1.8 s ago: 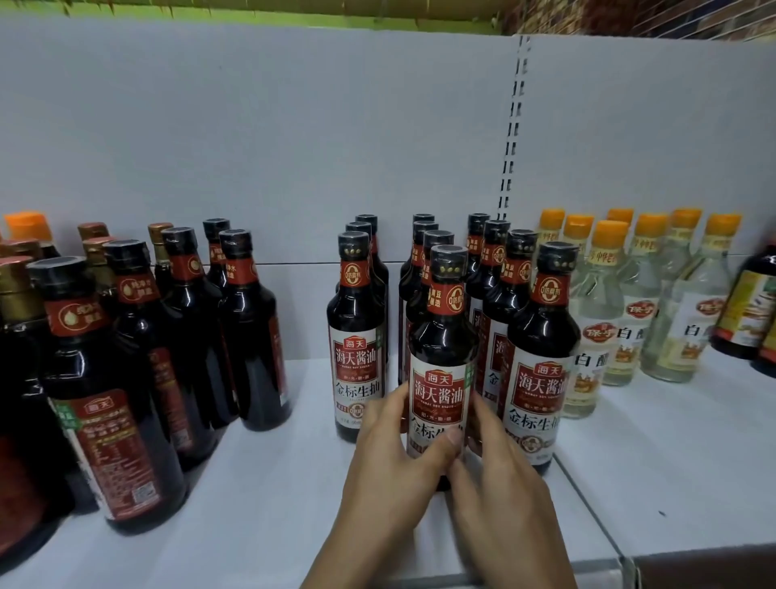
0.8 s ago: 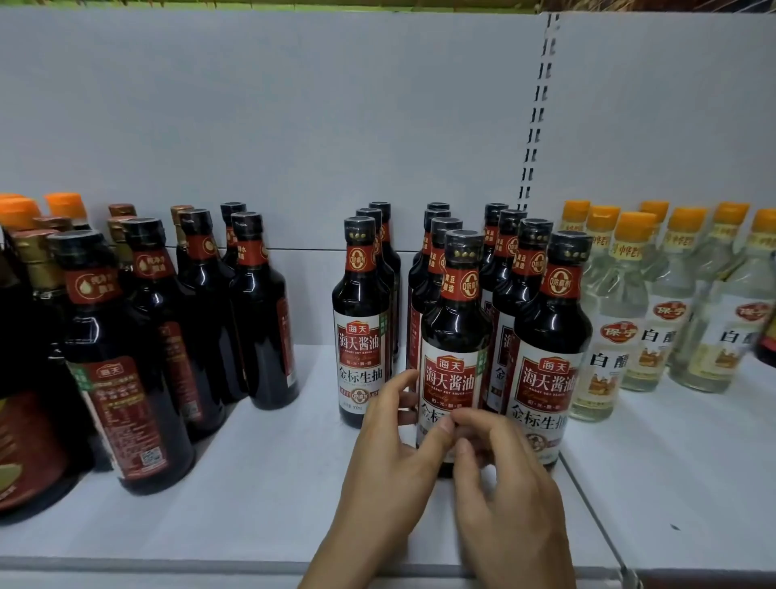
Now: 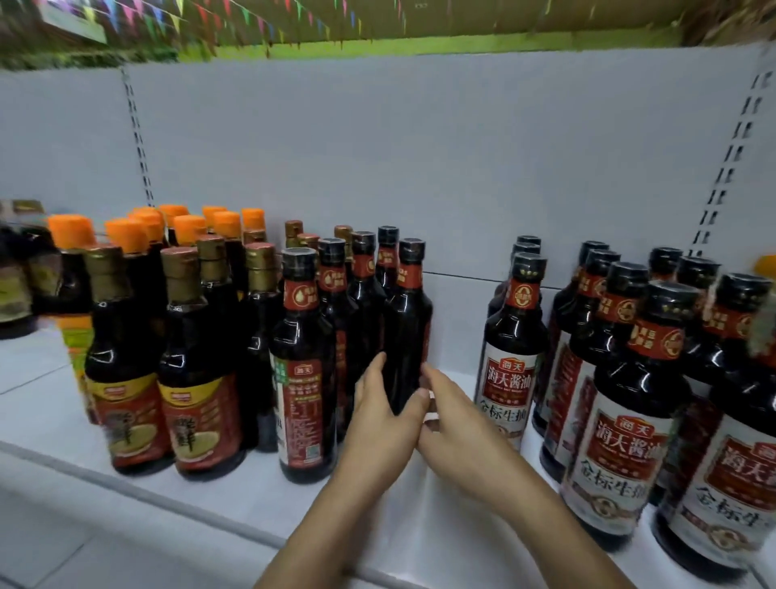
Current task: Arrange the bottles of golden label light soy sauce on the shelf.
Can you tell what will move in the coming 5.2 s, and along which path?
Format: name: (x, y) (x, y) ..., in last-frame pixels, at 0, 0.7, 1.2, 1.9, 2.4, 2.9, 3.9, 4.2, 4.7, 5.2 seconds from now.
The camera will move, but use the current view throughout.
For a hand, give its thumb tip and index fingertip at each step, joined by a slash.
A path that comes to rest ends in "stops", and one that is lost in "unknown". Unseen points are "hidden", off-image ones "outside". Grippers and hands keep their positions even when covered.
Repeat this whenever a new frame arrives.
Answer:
golden label light soy sauce bottle: (407, 328) (413, 337) (428, 363) (477, 384) (505, 393) (519, 392) (536, 393) stops
left hand: (424, 383)/(383, 340) (421, 384)/(382, 340) (421, 404)/(398, 368) (493, 453)/(468, 389) (519, 463)/(495, 404) (532, 461)/(501, 406) (511, 453)/(489, 395) (464, 424)/(446, 366) (398, 367)/(387, 306) (394, 224)/(404, 199)
right hand: (408, 421)/(413, 356) (396, 403)/(410, 350) (393, 421)/(434, 374) (451, 460)/(483, 417) (502, 473)/(525, 411) (510, 467)/(547, 414) (501, 472)/(502, 457) (459, 453)/(441, 416) (391, 394)/(354, 349) (375, 283)/(375, 261)

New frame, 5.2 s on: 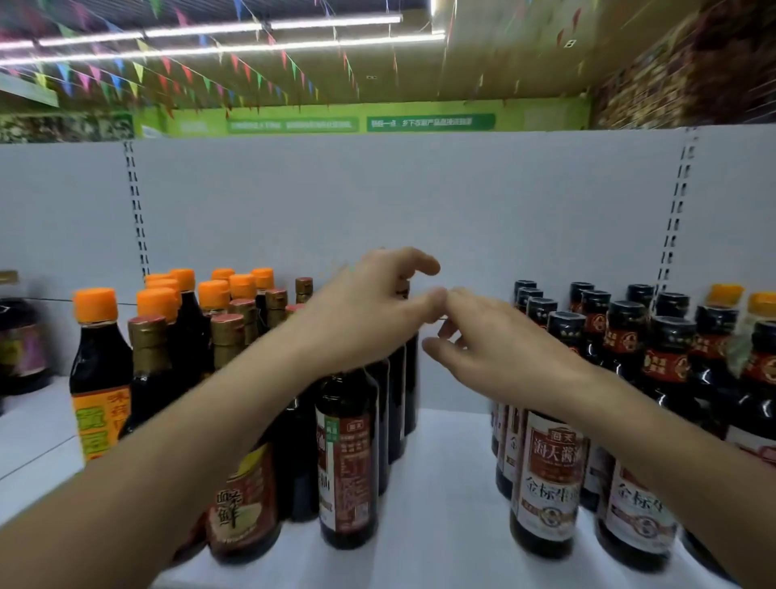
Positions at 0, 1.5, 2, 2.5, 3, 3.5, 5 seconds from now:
golden label light soy sauce bottle: (411, 370) (408, 348) (435, 352) (466, 345) (465, 341) (466, 337) (483, 311)
golden label light soy sauce bottle: (396, 395) (396, 395) (396, 395) (396, 395) (396, 395) (396, 395) (436, 368)
left hand: (446, 284)/(444, 260) (399, 286)/(398, 290) (437, 282)/(428, 289) (464, 286)/(454, 291) (459, 288)/(451, 291) (443, 287)/(431, 286) (428, 300)/(418, 305)
right hand: (422, 336)/(416, 316) (391, 298)/(399, 288) (430, 298)/(434, 292) (471, 295)/(454, 291) (464, 296)/(455, 293) (454, 294)/(437, 283) (444, 308)/(422, 293)

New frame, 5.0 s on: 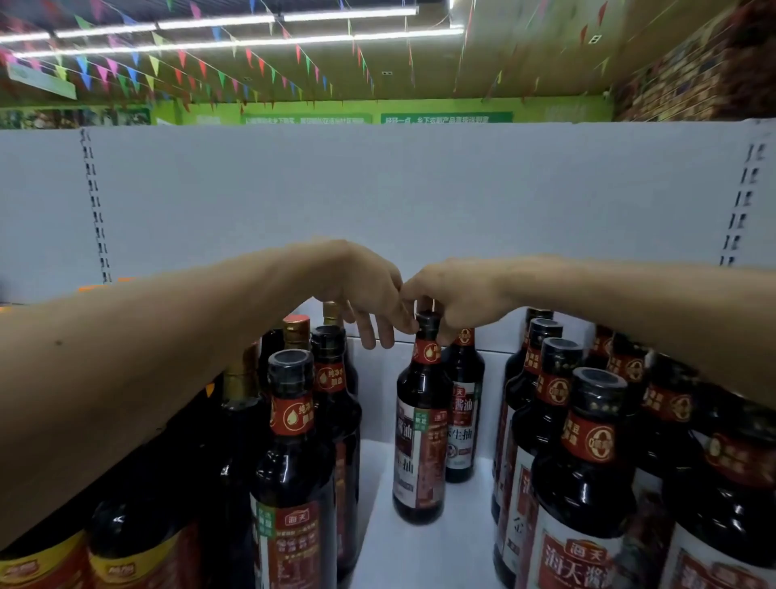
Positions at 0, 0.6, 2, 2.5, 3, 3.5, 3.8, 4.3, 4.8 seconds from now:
golden label light soy sauce bottle: (422, 419) (434, 417) (450, 419) (450, 419) (453, 426) stops
golden label light soy sauce bottle: (338, 447) (338, 447) (338, 447) (338, 447) (338, 447) (347, 443) (371, 458) (422, 460) (439, 462)
left hand: (417, 329)/(406, 334) (436, 333)/(424, 336) (453, 338)/(443, 345) (445, 334)/(432, 336) (359, 325)/(362, 327) (341, 326)/(337, 339) (391, 324)/(375, 337) (443, 328)/(427, 347) (456, 330)/(442, 351)
right hand: (437, 340)/(410, 320) (425, 348)/(433, 329) (453, 345)/(448, 335) (442, 350)/(428, 330) (341, 352)/(368, 335) (306, 348)/(335, 347) (357, 356)/(372, 351) (427, 356)/(429, 348) (442, 359)/(452, 343)

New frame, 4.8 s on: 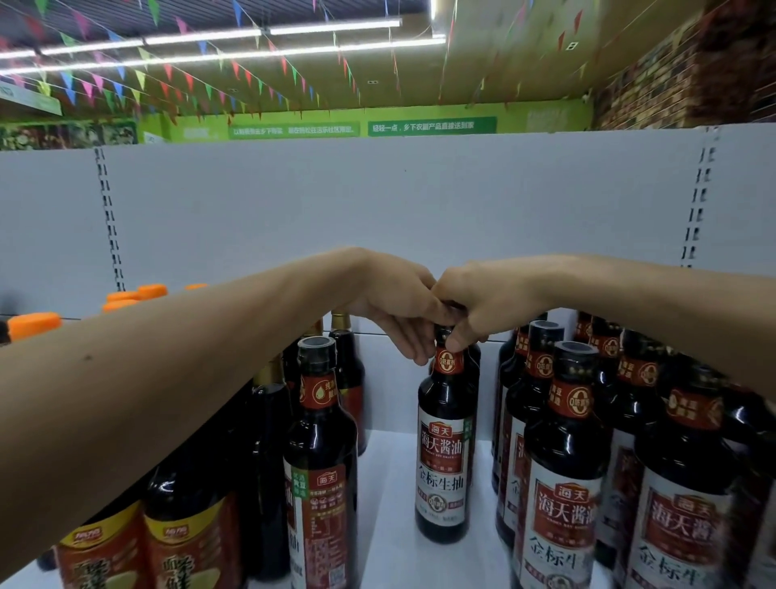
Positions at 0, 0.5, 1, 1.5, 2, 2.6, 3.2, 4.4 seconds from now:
golden label light soy sauce bottle: (445, 431) (443, 434) (430, 444) (430, 444) (430, 444) (430, 444) hidden hidden
golden label light soy sauce bottle: (320, 468) (320, 468) (320, 468) (317, 479) (335, 483) (419, 462) (442, 469) (438, 467)
left hand: (454, 319)/(442, 338) (456, 319)/(443, 333) (369, 309)/(367, 323) (332, 332)/(330, 348) (352, 338)/(350, 356) (434, 336)/(432, 345) (458, 340)/(459, 350) (436, 449)/(438, 409)
right hand: (443, 344)/(452, 328) (437, 348)/(440, 332) (338, 335)/(366, 328) (294, 352)/(317, 357) (302, 374)/(327, 364) (420, 369)/(407, 361) (433, 375)/(426, 362) (423, 482)/(482, 397)

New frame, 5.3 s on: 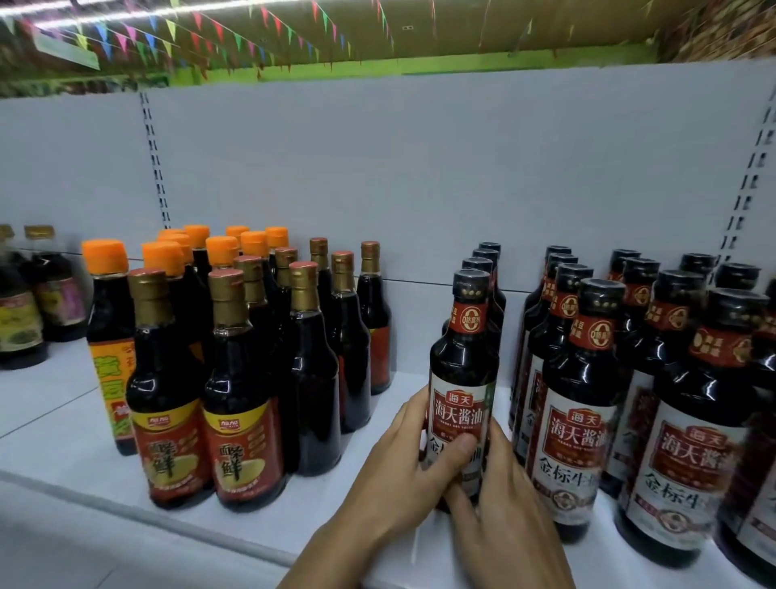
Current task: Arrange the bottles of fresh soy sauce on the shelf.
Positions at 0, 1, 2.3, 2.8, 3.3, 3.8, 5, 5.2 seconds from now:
golden label light soy sauce bottle: (461, 391) (468, 374) stops
gold-capped fresh soy sauce bottle: (375, 319) (375, 319) (375, 319) (372, 311) (389, 317) (403, 316) stops
gold-capped fresh soy sauce bottle: (321, 285) (321, 285) (321, 285) (321, 285) (321, 285) (321, 285) (336, 284) (366, 305)
left hand: (474, 432)/(460, 387) (407, 350)/(414, 305) (351, 229)/(353, 231) (365, 243)/(359, 244) (391, 239)/(386, 249) (409, 241)/(409, 249) (345, 258)/(348, 255) (363, 259)/(365, 256)
right hand: (438, 470)/(492, 395) (400, 387)/(392, 348) (357, 236)/(351, 230) (357, 253)/(367, 249) (398, 254)/(386, 249) (410, 255)/(401, 253) (384, 252)/(380, 246) (404, 262)/(399, 253)

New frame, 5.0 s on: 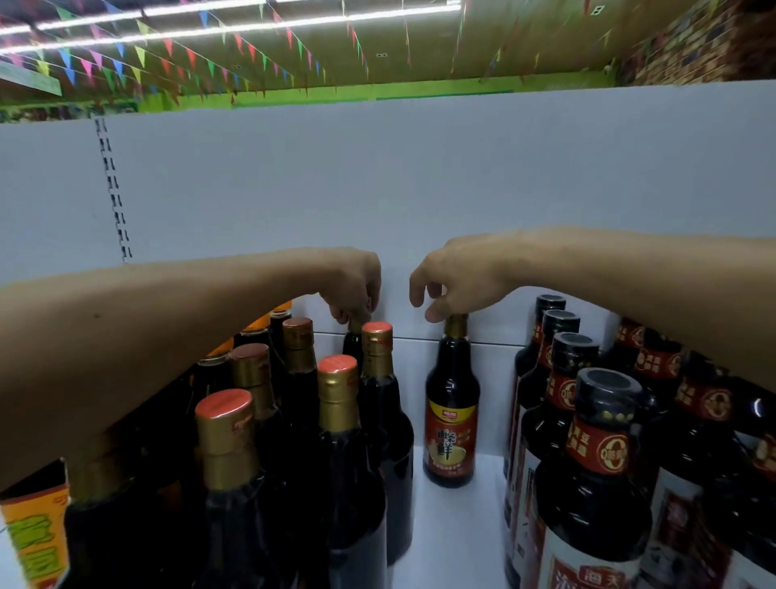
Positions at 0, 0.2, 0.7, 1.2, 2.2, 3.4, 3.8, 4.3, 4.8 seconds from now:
gold-capped fresh soy sauce bottle: (451, 398) (453, 395) (452, 395) (451, 396) (433, 413) (433, 413) hidden hidden hidden
gold-capped fresh soy sauce bottle: (354, 350) (393, 376) (403, 389) (402, 387) hidden (389, 398) stops
gold-capped fresh soy sauce bottle: (387, 440) (387, 440) (387, 440) (387, 440) (379, 450) (455, 444) (444, 441) stops
left hand: (364, 317)/(367, 312) (387, 317)/(388, 312) (415, 313)/(396, 310) (405, 315)/(393, 310) (362, 334)/(370, 329) (464, 329)/(453, 325) (461, 325)/(448, 326) (461, 329)/(450, 329) (459, 329)/(447, 321)
right hand: (422, 315)/(411, 303) (447, 326)/(433, 309) (455, 319)/(432, 315) (453, 326)/(433, 316) (356, 356)/(376, 345) (462, 343)/(450, 336) (458, 343)/(444, 328) (453, 346)/(432, 337) (450, 356)/(432, 343)

